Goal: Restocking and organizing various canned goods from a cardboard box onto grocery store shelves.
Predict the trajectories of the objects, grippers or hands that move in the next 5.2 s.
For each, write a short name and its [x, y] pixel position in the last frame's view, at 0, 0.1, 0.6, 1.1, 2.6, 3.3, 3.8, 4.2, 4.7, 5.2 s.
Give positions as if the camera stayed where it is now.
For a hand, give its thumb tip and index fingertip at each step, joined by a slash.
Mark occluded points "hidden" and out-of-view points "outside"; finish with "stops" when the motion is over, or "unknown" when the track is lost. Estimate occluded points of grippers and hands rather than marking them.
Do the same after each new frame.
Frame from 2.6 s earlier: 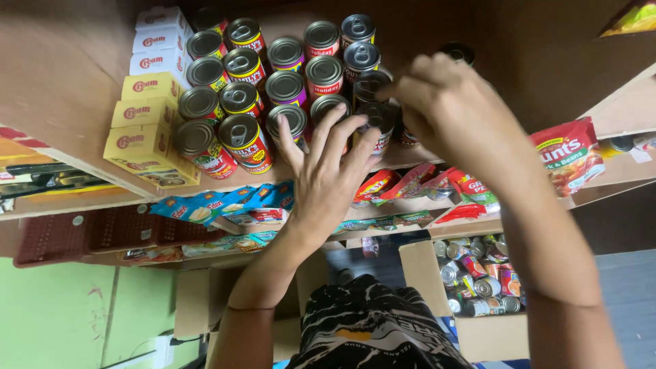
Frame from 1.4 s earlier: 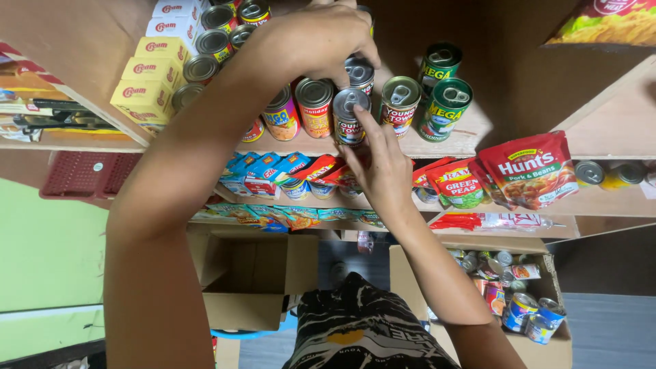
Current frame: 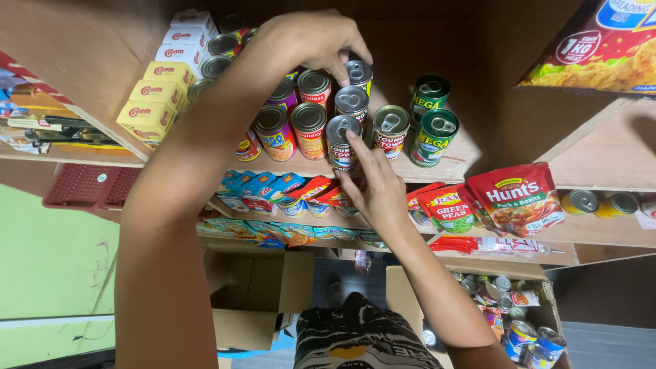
Young's Town sardine can, green label: [343, 142] [343, 143] [342, 142] [342, 145] [346, 143] [350, 143] [355, 140] [354, 141] [354, 141] [361, 140]
Young's Town sardine can, green label: [360, 50] [360, 50] [358, 50] [361, 53] hidden hidden hidden hidden [367, 56] [379, 49]
left hand: [340, 85]/[367, 61] [339, 82]/[367, 53] [347, 64]/[366, 33] [363, 64]/[355, 41] [336, 87]/[377, 73] [334, 119]/[372, 100] [332, 116]/[377, 103] [343, 98]/[379, 79] [372, 62]/[361, 43] [391, 73]/[388, 58]
right hand: [340, 176]/[351, 133] [340, 175]/[350, 132] [340, 174]/[352, 132] [340, 178]/[351, 135] [344, 176]/[357, 133] [341, 176]/[359, 134] [350, 170]/[365, 130] [351, 173]/[368, 131] [350, 173]/[367, 131] [356, 173]/[375, 132]

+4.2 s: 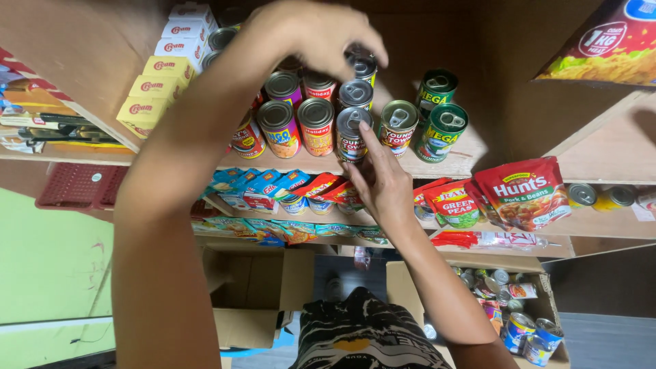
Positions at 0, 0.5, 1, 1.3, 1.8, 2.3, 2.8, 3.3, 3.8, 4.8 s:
Young's Town sardine can, green label: [353, 133] [352, 134] [360, 133] [352, 149] [352, 149] [352, 149] [352, 149] [352, 149] [352, 149] [344, 137]
Young's Town sardine can, green label: hidden [361, 46] [375, 39] [360, 40] stops
Young's Town sardine can, red label: [398, 126] [398, 126] [398, 126] [404, 124] [402, 132] [396, 135] [395, 133] [394, 135] [384, 129] [384, 129]
left hand: [338, 89]/[375, 70] [367, 52]/[356, 32] [388, 63]/[385, 47] [409, 135]/[416, 96] [390, 145]/[399, 112] [386, 148]/[396, 112] [382, 150]/[399, 105] [383, 151]/[390, 110] [316, 155]/[302, 100] [327, 156]/[319, 112]
right hand: [348, 166]/[366, 123] [347, 166]/[365, 123] [353, 167]/[373, 124] [408, 164]/[435, 134] [425, 148]/[470, 101] [419, 155]/[459, 105] [420, 155]/[479, 101] [412, 154]/[457, 105] [355, 174]/[367, 141] [348, 159]/[350, 133]

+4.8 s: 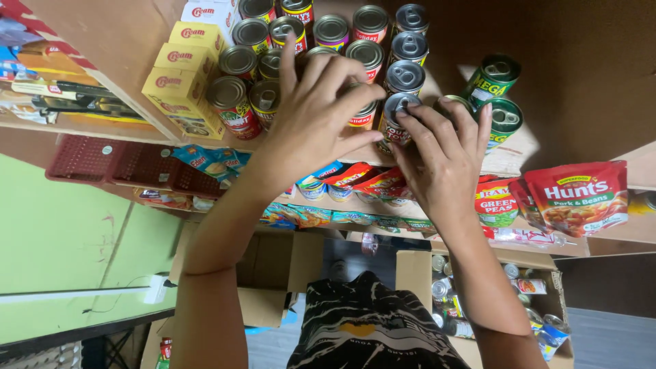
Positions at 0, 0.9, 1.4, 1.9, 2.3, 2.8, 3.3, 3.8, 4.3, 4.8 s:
small dark green can: hidden hidden hidden hidden [438, 304] [430, 286] [426, 271] [427, 270] [427, 266] [516, 194]
left hand: [376, 137]/[374, 89] [394, 148]/[407, 121] [432, 288]/[439, 276] [416, 292]/[407, 291] [415, 293]/[416, 282] [415, 292]/[415, 276] [426, 287]/[420, 255] [429, 285]/[424, 256] [427, 280]/[422, 254] [425, 277]/[422, 258]
right hand: [395, 142]/[404, 115] [411, 166]/[423, 142] [432, 283]/[437, 277] [426, 317]/[431, 318] [427, 310]/[449, 300] [433, 292]/[438, 281] [442, 275]/[434, 266] [431, 279]/[438, 256] [431, 273]/[437, 248] [498, 193]/[514, 176]

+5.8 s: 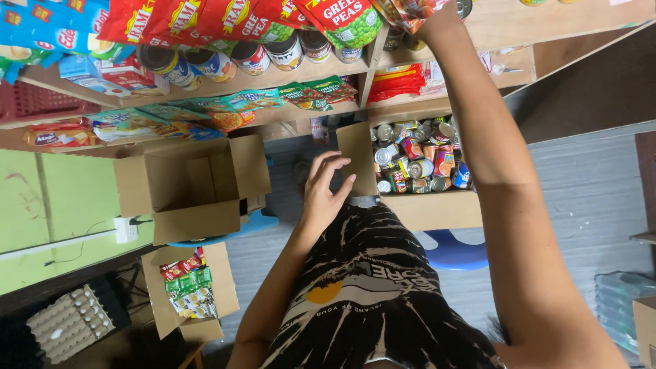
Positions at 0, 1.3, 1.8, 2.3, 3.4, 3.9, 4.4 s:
left hand: [352, 177]/[346, 161] [362, 176]/[357, 160] [365, 180]/[360, 164] [371, 183]/[368, 167] [371, 182]/[368, 167] [372, 181]/[369, 168] [377, 179]/[374, 165]
right hand: [396, 22]/[402, 5] [402, 48]/[402, 39] [383, 175]/[383, 167] [381, 181]/[377, 167] [390, 184]/[384, 177] [386, 180]/[386, 177] [385, 180]/[387, 178]

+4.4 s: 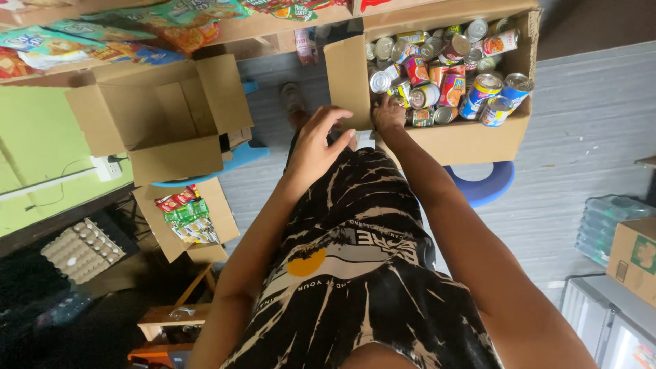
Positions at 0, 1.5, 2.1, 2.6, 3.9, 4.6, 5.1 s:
Young's Town sardine can, green label: hidden [365, 123] [341, 121] [336, 118] [326, 119] [277, 118] [195, 99]
left hand: [353, 132]/[348, 114] [366, 130]/[365, 98] [341, 143]/[338, 104] [327, 139]/[332, 100] [312, 142]/[311, 99] [283, 141]/[266, 89] [160, 143]/[82, 52]
right hand: [377, 115]/[380, 112] [385, 140]/[385, 107] [363, 108]/[353, 93] [357, 96]/[348, 84] [338, 98]/[329, 80] [308, 133]/[306, 72] [254, 131]/[242, 69]

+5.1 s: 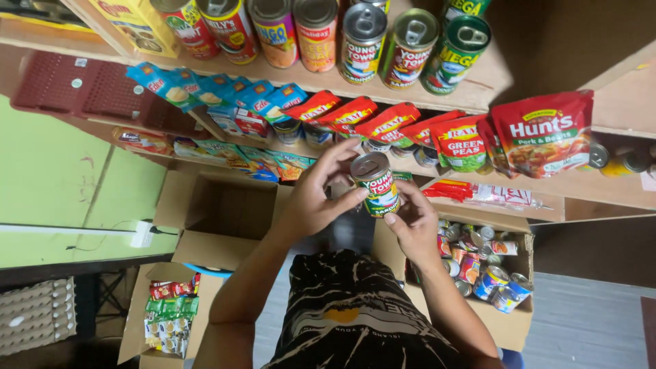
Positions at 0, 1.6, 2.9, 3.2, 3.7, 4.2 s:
Young's Town sardine can, green label: [376, 184] outside outside hidden hidden hidden
left hand: [365, 195]/[361, 147] outside outside outside [360, 207]/[375, 188] [367, 245]/[376, 231]
right hand: [383, 215]/[392, 183] [381, 160]/[395, 135] [379, 163]/[386, 141] [375, 161]/[378, 144] [370, 225]/[372, 213] [383, 252]/[382, 243]

